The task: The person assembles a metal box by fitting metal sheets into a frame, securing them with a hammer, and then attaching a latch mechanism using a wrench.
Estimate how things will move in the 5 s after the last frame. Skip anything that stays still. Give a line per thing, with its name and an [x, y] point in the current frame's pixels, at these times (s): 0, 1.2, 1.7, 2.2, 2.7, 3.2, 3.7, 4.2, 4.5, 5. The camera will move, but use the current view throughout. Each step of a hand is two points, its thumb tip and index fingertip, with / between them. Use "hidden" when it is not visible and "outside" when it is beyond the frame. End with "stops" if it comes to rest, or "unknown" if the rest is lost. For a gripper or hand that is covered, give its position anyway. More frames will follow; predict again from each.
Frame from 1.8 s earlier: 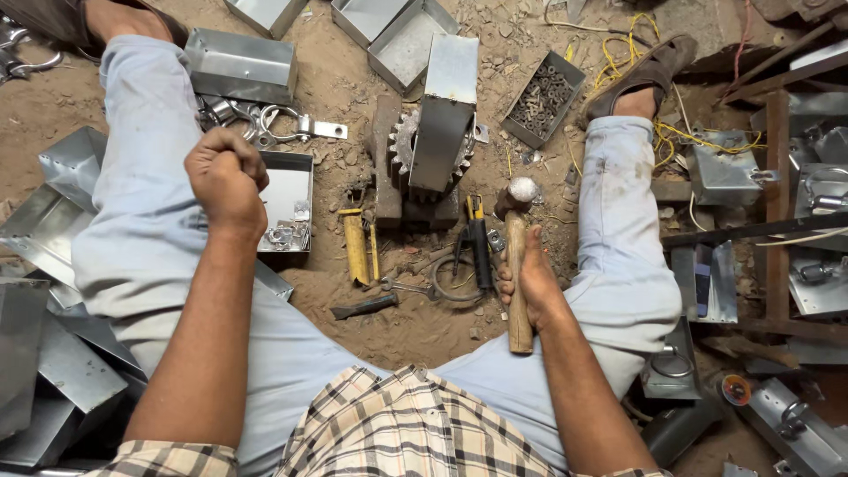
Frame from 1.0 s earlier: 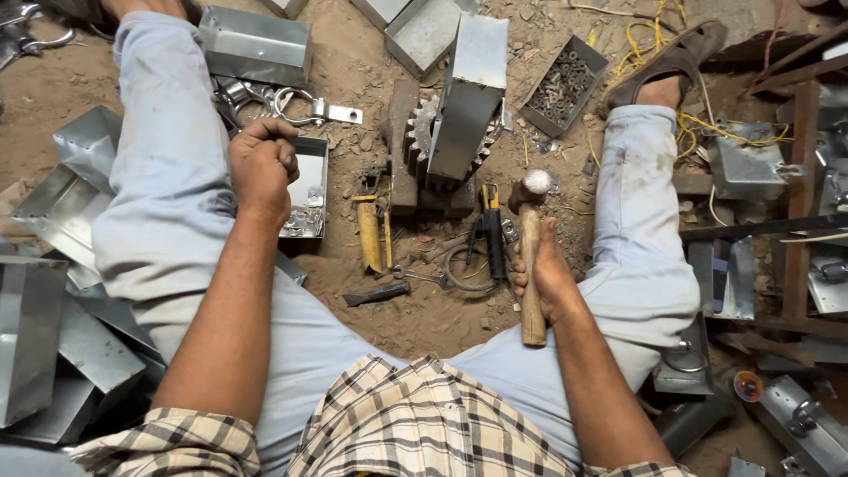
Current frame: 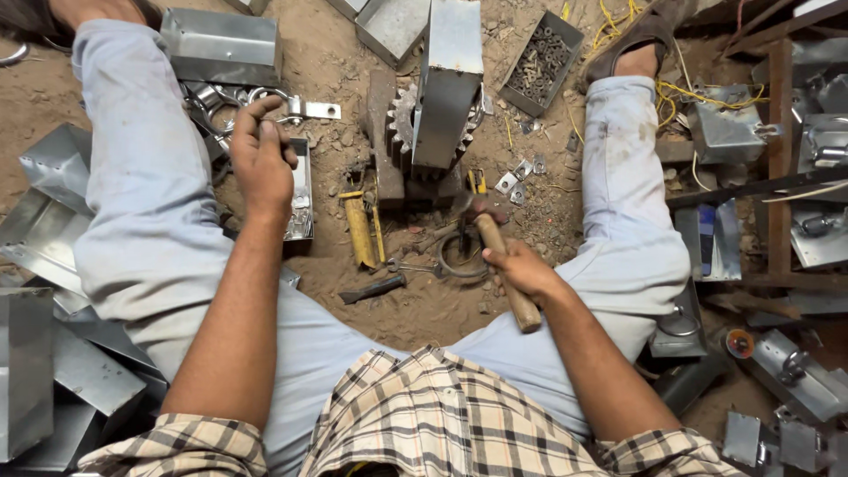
wooden-handled hammer: [500, 252] [443, 284] [437, 280] [452, 285] stops
sheet-metal box with ring latch: [448, 82] [448, 82] [448, 82] [467, 90] [486, 92] [476, 91] [468, 104] [471, 100] [474, 105] [471, 110]
left hand: [270, 120]/[281, 103] [272, 114]/[282, 105] [314, 123]/[321, 114] [431, 92]/[448, 85] [463, 91]/[482, 106] [446, 69]/[474, 98] [438, 69]/[465, 108] [436, 65]/[470, 107] [410, 89]/[422, 119] [411, 85]/[414, 116]
right hand: [484, 253]/[485, 252] [426, 288]/[448, 281] [425, 292]/[448, 282] [459, 286]/[469, 252] [476, 283]/[486, 253] [469, 302]/[481, 270] [454, 326]/[466, 277] [490, 123]/[508, 32] [498, 122]/[510, 41] [461, 317]/[476, 285]

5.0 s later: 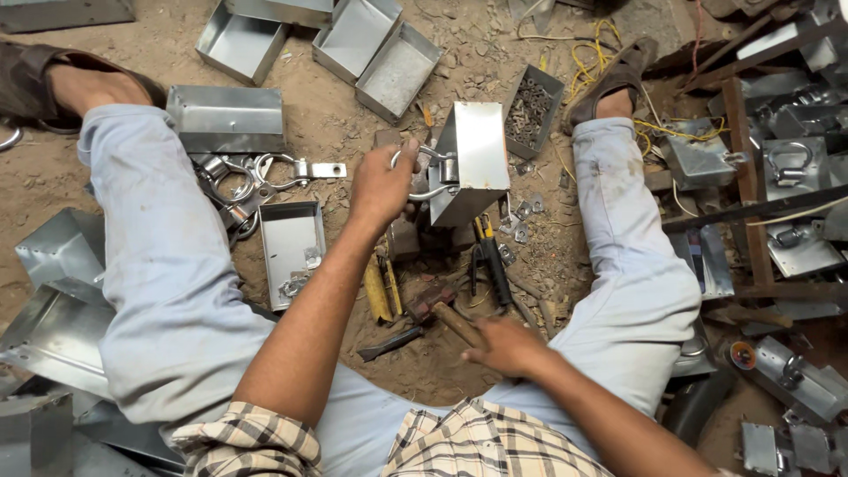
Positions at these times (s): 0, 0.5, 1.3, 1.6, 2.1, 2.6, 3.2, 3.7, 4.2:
wooden-handled hammer: [461, 326] [486, 329] [524, 343] [535, 336] [566, 274] [558, 256] [565, 230] [571, 216] [533, 238]
sheet-metal box with ring latch: [469, 163] [470, 144] [502, 160] [528, 163] [524, 171] [475, 156] [442, 145] [452, 148] [442, 147]
left hand: [410, 145]/[414, 172] [403, 124]/[415, 151] [487, 112]/[468, 133] [514, 114]/[494, 134] [509, 125]/[490, 147] [424, 129]/[418, 154] [387, 146]/[394, 162] [388, 148]/[391, 145] [388, 149]/[393, 149]
right hand: [473, 358]/[481, 323] [492, 355]/[483, 322] [528, 371]/[520, 332] [535, 360]/[522, 326] [557, 284]/[566, 245] [551, 277]/[558, 225] [565, 268]/[557, 254] [569, 249]/[549, 239] [533, 255]/[513, 236]

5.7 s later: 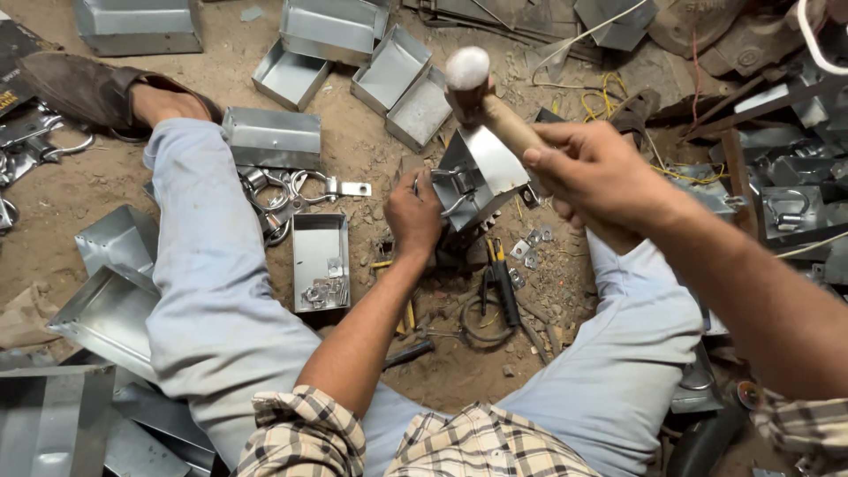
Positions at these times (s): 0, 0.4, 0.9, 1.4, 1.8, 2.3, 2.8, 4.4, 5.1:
wooden-handled hammer: [530, 146] [551, 125] [560, 137] [579, 162] [552, 265] [551, 265] [535, 284] stops
sheet-metal box with ring latch: [478, 175] [480, 168] [481, 174] [481, 173] [487, 178] [488, 170] [515, 183] [815, 447] outside
left hand: [425, 168]/[428, 171] [423, 170]/[423, 168] [426, 172]/[425, 172] [422, 174]/[424, 175] [424, 180]/[426, 183] [428, 188]/[428, 185] [470, 161]/[465, 168] [353, 220]/[355, 212] [376, 241]/[378, 234]
right hand: [529, 151]/[508, 136] [547, 141]/[528, 120] [554, 151]/[537, 128] [577, 173]/[565, 159] [546, 274]/[549, 266] [544, 274]/[553, 262] [578, 258]/[587, 246] [799, 451]/[794, 427] [825, 431]/[829, 425]

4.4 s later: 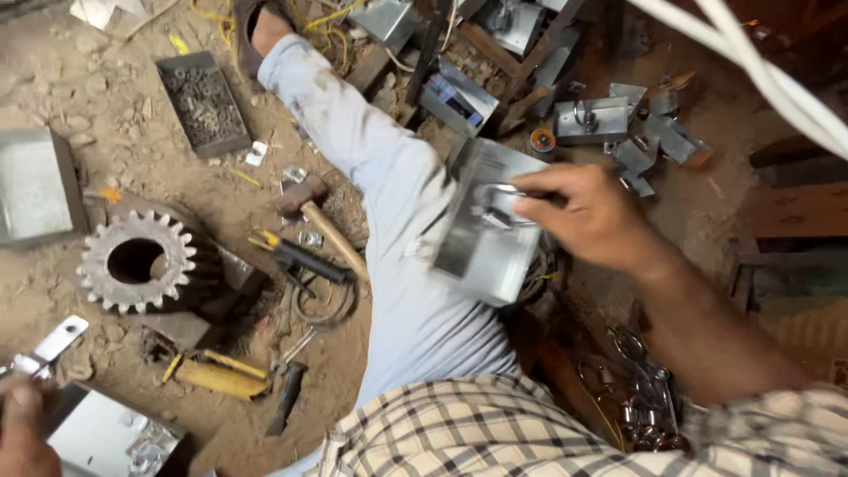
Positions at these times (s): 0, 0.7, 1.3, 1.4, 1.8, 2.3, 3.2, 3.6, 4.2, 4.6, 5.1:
sheet-metal box with ring latch: [493, 221] [662, 115] hidden hidden hidden hidden hidden hidden hidden hidden hidden
plain sheet-metal box: outside outside outside outside outside outside outside outside outside [49, 336] [161, 288]
left hand: [22, 391]/[20, 379] [33, 411]/[30, 399] [37, 397]/[37, 383] [42, 394]/[40, 378] [97, 375]/[87, 366] [106, 368]/[95, 360] [47, 371]/[49, 380] outside outside outside [122, 325]/[129, 316]
right hand: [516, 208]/[506, 186] [583, 116]/[584, 106] [213, 309]/[198, 300] [194, 337]/[180, 331] [211, 352]/[205, 346] [219, 345]/[214, 340] [218, 345]/[209, 338] [223, 337]/[210, 328] [233, 332]/[216, 324] [212, 315]/[192, 285] [218, 346]/[164, 270]

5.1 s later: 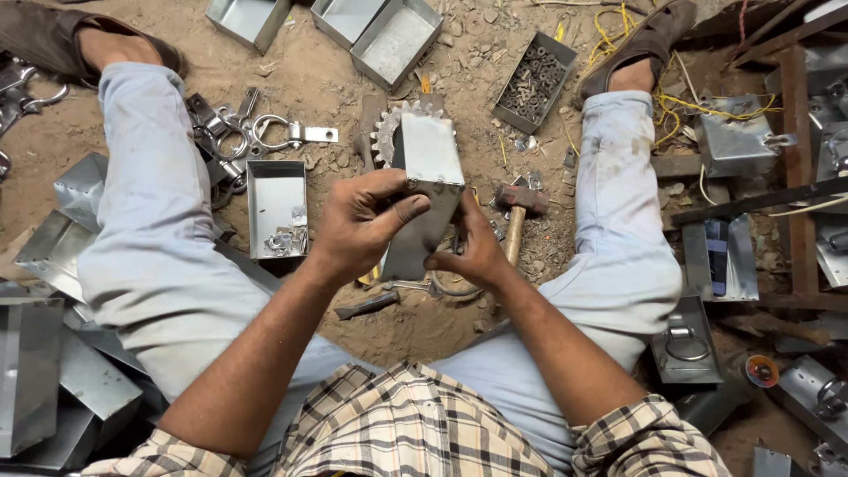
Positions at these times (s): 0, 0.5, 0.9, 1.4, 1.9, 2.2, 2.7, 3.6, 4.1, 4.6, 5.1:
plain sheet-metal box: [424, 192] [453, 184] [465, 178] [431, 229] [409, 239] [406, 241] [453, 212] [429, 217] [418, 218] [408, 220] [305, 191]
left hand: [422, 203]/[426, 201] [434, 239]/[445, 221] [434, 231]/[440, 217] [386, 181]/[393, 160] [393, 193]/[395, 170] [390, 193]/[396, 176] [385, 198]/[381, 160] [402, 221]/[406, 218] [396, 211]/[407, 209] [393, 209]/[403, 213] [278, 154]/[310, 158]
right hand: [424, 264]/[438, 184] [424, 261]/[443, 196] [432, 241]/[475, 173] [418, 262]/[463, 178] [409, 269]/[440, 185] [408, 266]/[439, 186] [468, 271]/[448, 210] [465, 215]/[421, 261] [450, 208]/[411, 254] [444, 209]/[412, 249] [531, 171]/[514, 171]

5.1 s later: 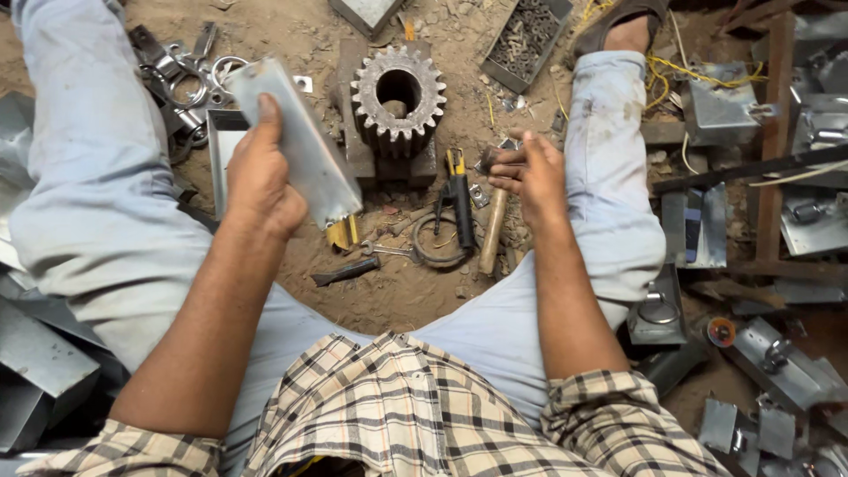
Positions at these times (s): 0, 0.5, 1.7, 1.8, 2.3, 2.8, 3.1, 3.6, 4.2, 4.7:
wooden-handled hammer: [498, 212] [491, 202] [484, 188] [409, 153] [1, 13] [37, 40] [87, 53] [47, 38] [68, 20] [109, 39]
plain sheet-metal box: [294, 143] [303, 127] [402, 30] [403, 32] [397, 38] stops
left hand: [263, 98]/[297, 107] [206, 95]/[265, 78] [422, 96]/[422, 77] [421, 98]/[423, 79] [420, 101]/[422, 87] [421, 99]/[422, 90] [419, 99]/[423, 86] [416, 102]/[418, 85] [419, 100]/[420, 87] [419, 100]/[418, 79]
right hand: [532, 134]/[513, 134] [482, 183]/[516, 173] [543, 157]/[505, 173] [544, 143]/[502, 164] [470, 94]/[463, 132] [476, 87]/[461, 123] [476, 95]/[468, 131] [461, 93]/[455, 127] stops

